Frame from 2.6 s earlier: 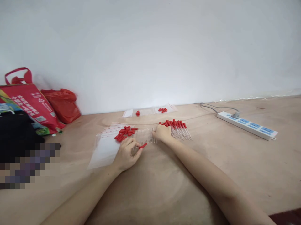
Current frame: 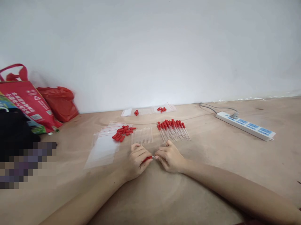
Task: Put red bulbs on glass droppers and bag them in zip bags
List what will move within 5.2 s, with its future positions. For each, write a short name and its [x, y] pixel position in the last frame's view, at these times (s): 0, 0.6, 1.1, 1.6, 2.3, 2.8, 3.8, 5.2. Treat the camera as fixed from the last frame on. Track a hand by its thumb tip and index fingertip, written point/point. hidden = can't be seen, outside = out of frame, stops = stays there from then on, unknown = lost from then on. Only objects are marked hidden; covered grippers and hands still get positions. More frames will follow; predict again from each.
red rubber bulb: [148, 159] [158, 129] [159, 127] hidden hidden hidden hidden hidden
glass dropper tube: [157, 157] [165, 136] [163, 134] hidden hidden hidden hidden hidden
red rubber bulb: hidden hidden hidden [120, 138] [141, 146] [147, 151] [146, 150] [148, 149]
glass dropper tube: hidden hidden hidden [151, 135] [153, 131] [159, 147] [156, 149] [158, 151]
left hand: [151, 158]/[151, 160] [143, 148]/[144, 146] [145, 151]/[146, 154] [124, 138]/[122, 137] [140, 147]/[140, 148] [148, 151]/[149, 153] [147, 150]/[149, 152] [146, 149]/[148, 147]
right hand: [156, 157]/[158, 160] [164, 138]/[162, 139] [163, 127]/[164, 128] [151, 133]/[155, 135] [155, 132]/[156, 133] [164, 150]/[159, 149] [160, 152]/[154, 150] [158, 151]/[159, 152]

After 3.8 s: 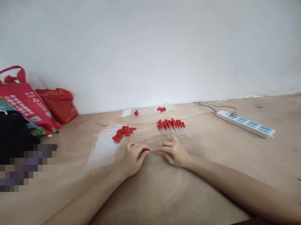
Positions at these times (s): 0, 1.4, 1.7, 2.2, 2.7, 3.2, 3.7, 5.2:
red rubber bulb: [146, 150] [148, 149] [158, 127] stops
glass dropper tube: [157, 149] [158, 151] [163, 134] [158, 135] hidden hidden hidden [159, 135]
red rubber bulb: hidden hidden hidden hidden [121, 138] [132, 138] [148, 147] [147, 154]
glass dropper tube: hidden hidden hidden hidden [149, 135] [152, 128] [157, 145] [156, 152]
left hand: [147, 150]/[149, 152] [146, 149]/[148, 147] [144, 149]/[144, 151] [140, 144]/[140, 146] [123, 138]/[119, 139] [131, 139]/[130, 140] [145, 148]/[151, 147] [150, 154]/[151, 157]
right hand: [161, 152]/[154, 150] [159, 151]/[159, 152] [161, 132]/[160, 129] [157, 131]/[157, 131] [150, 133]/[152, 134] [154, 130]/[155, 130] [162, 147]/[158, 146] [161, 152]/[157, 153]

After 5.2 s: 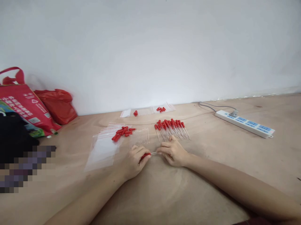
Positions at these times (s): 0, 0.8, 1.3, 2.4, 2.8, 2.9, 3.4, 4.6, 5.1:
red rubber bulb: [146, 155] [147, 153] [157, 126] hidden hidden hidden hidden hidden hidden
glass dropper tube: [156, 153] [155, 152] [162, 133] hidden hidden hidden hidden hidden hidden
red rubber bulb: hidden hidden hidden [128, 134] [130, 133] [137, 138] [144, 149] [147, 153] [147, 154]
glass dropper tube: hidden hidden hidden hidden [148, 136] [148, 135] [153, 136] [156, 150] [156, 152]
left hand: [149, 155]/[150, 157] [149, 154]/[150, 156] [126, 137]/[124, 135] [125, 137]/[127, 135] [128, 137]/[131, 134] [134, 141]/[136, 138] [145, 150]/[143, 151] [149, 153]/[150, 156] [150, 155]/[150, 157]
right hand: [160, 153]/[157, 154] [156, 154]/[156, 158] [162, 132]/[159, 129] [152, 132]/[154, 134] [150, 134]/[153, 135] [151, 134]/[153, 136] [157, 139]/[157, 139] [162, 150]/[155, 151] [162, 152]/[156, 153]

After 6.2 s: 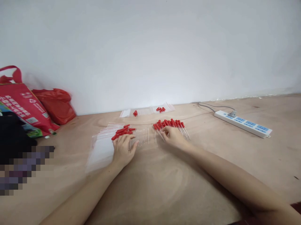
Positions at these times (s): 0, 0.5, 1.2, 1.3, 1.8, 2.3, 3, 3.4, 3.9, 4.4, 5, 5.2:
red rubber bulb: hidden hidden hidden hidden [120, 137] [148, 148] [148, 151] [149, 153] [151, 155] [157, 127] [155, 126] hidden
glass dropper tube: hidden hidden [146, 137] [147, 136] [168, 139] [158, 146] [157, 151] [157, 152] [159, 156] [164, 134] [158, 133] hidden
left hand: [136, 142]/[136, 139] [125, 138]/[126, 137] [121, 137]/[118, 136] [120, 137]/[117, 136] [122, 136]/[120, 137] [147, 149]/[148, 150] [150, 152]/[152, 154] [151, 154]/[152, 156] [152, 156]/[153, 157] [134, 140]/[134, 138] [128, 139]/[126, 138] [127, 139]/[126, 138]
right hand: [162, 133]/[161, 134] [155, 129]/[156, 129] [150, 134]/[150, 130] [150, 134]/[150, 130] [170, 143]/[165, 138] [163, 148]/[158, 147] [160, 151]/[153, 150] [160, 153]/[156, 153] [157, 155]/[155, 156] [163, 135]/[160, 133] [157, 129]/[157, 129] [149, 132]/[151, 133]

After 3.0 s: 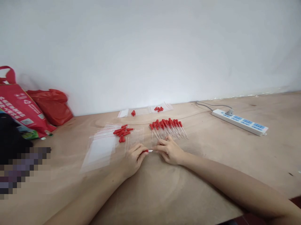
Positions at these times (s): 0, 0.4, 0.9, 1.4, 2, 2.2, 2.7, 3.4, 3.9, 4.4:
red rubber bulb: [145, 151] [147, 153] [148, 155] [155, 127] [152, 126] hidden hidden hidden hidden hidden
glass dropper tube: [154, 151] [155, 152] [156, 156] [161, 133] [156, 133] hidden hidden hidden hidden hidden
red rubber bulb: hidden hidden hidden hidden hidden hidden [118, 138] [143, 147] [144, 151] [146, 154]
glass dropper tube: hidden hidden hidden hidden hidden hidden [141, 136] [160, 139] [155, 149] [155, 152]
left hand: [147, 152]/[149, 154] [148, 154]/[149, 156] [150, 155]/[150, 157] [132, 141]/[131, 138] [125, 139]/[123, 139] [124, 139]/[123, 139] [120, 139]/[120, 137] [142, 149]/[145, 148] [147, 152]/[148, 153] [148, 154]/[150, 157]
right hand: [158, 151]/[150, 150] [158, 152]/[154, 153] [155, 155]/[153, 156] [160, 135]/[158, 132] [154, 128]/[155, 129] [146, 132]/[148, 133] [142, 134]/[143, 135] [162, 142]/[157, 139] [161, 151]/[157, 151] [159, 153]/[156, 154]

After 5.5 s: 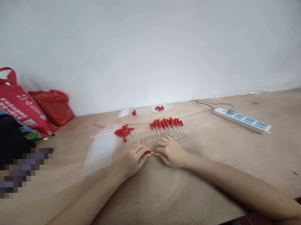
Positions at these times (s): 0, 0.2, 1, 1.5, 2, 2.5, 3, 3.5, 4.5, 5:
red rubber bulb: [148, 153] [154, 132] hidden hidden hidden hidden hidden hidden hidden hidden
glass dropper tube: [157, 154] [162, 139] hidden hidden hidden hidden hidden hidden hidden hidden
red rubber bulb: [125, 139] [124, 139] [123, 140] [120, 137] [146, 150] [145, 148] [147, 153] [148, 156] [174, 123] hidden
glass dropper tube: hidden hidden hidden [140, 137] [159, 144] [156, 147] [156, 151] [156, 154] [179, 131] hidden
left hand: [149, 153]/[150, 152] [136, 142]/[136, 140] [126, 138]/[126, 138] [123, 139]/[122, 135] [148, 151]/[148, 152] [148, 150]/[148, 152] [149, 153]/[151, 155] [150, 157]/[151, 159] [123, 138]/[122, 137] [120, 137]/[117, 139]
right hand: [156, 154]/[158, 155] [162, 140]/[161, 142] [144, 133]/[148, 135] [143, 136]/[143, 136] [164, 147]/[158, 145] [162, 151]/[156, 148] [161, 154]/[155, 153] [159, 154]/[158, 155] [172, 124]/[173, 123] [151, 132]/[153, 134]

